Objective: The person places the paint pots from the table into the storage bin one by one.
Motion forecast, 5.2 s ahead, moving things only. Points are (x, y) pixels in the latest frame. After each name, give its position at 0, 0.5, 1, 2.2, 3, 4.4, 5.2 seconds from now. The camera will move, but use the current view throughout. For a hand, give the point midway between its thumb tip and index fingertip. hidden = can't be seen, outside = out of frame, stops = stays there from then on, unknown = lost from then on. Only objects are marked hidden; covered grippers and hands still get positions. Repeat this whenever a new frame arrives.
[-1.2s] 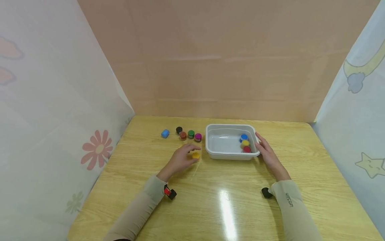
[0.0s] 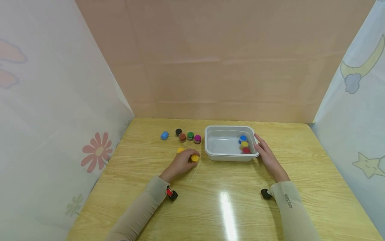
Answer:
yellow-lidded paint pot: (195, 159) (195, 159) (196, 156) (209, 148) (222, 141) (238, 134) (237, 137)
left hand: (201, 161) (201, 160) (203, 158) (219, 150) (231, 141) (245, 135) (243, 137)

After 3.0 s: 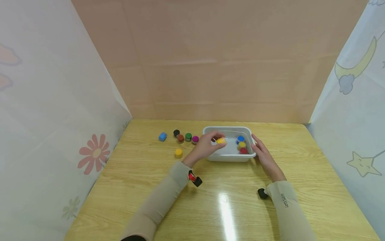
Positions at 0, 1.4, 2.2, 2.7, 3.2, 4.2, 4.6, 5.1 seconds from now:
yellow-lidded paint pot: (220, 141) (235, 134) (235, 137) stops
left hand: (229, 142) (242, 135) (241, 138) stops

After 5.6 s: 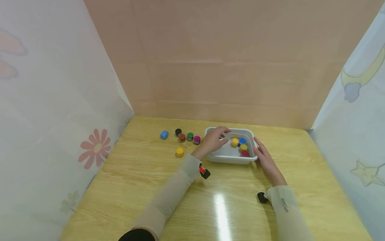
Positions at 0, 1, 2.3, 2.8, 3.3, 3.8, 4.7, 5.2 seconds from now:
brown-lidded paint pot: (182, 138) (182, 138) (182, 138) (181, 138) (182, 136) (184, 133) (188, 135) (191, 132)
left hand: (233, 137) (187, 136) (187, 139) (186, 140) (186, 137) (191, 134) (196, 135) (200, 131)

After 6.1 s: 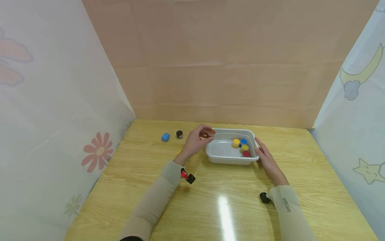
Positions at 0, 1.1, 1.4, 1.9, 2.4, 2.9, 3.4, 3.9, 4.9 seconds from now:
brown-lidded paint pot: (209, 134) (232, 137) (234, 137) (237, 140) (238, 144) (238, 146) stops
left hand: (216, 135) (240, 140) (242, 140) (244, 144) (245, 148) (244, 150) (243, 149) (243, 149) (239, 141)

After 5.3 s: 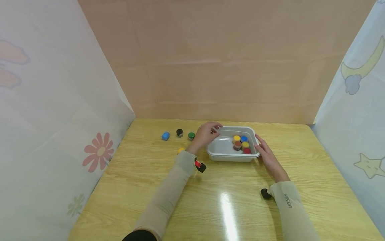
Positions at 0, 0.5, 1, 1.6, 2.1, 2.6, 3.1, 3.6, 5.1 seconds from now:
yellow-lidded paint pot: (181, 151) (181, 151) (181, 151) (181, 151) (182, 152) (184, 150) (191, 143) (206, 145) (236, 143)
left hand: (225, 131) (208, 133) (192, 140) (187, 151) (190, 153) (191, 151) (199, 145) (216, 144) (244, 144)

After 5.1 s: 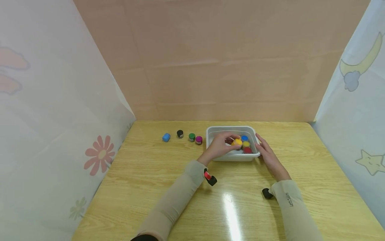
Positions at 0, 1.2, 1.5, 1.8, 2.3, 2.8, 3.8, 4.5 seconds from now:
left hand: (244, 144) (247, 149) (247, 150) (247, 152) (245, 152) (246, 152) (246, 151) (227, 133)

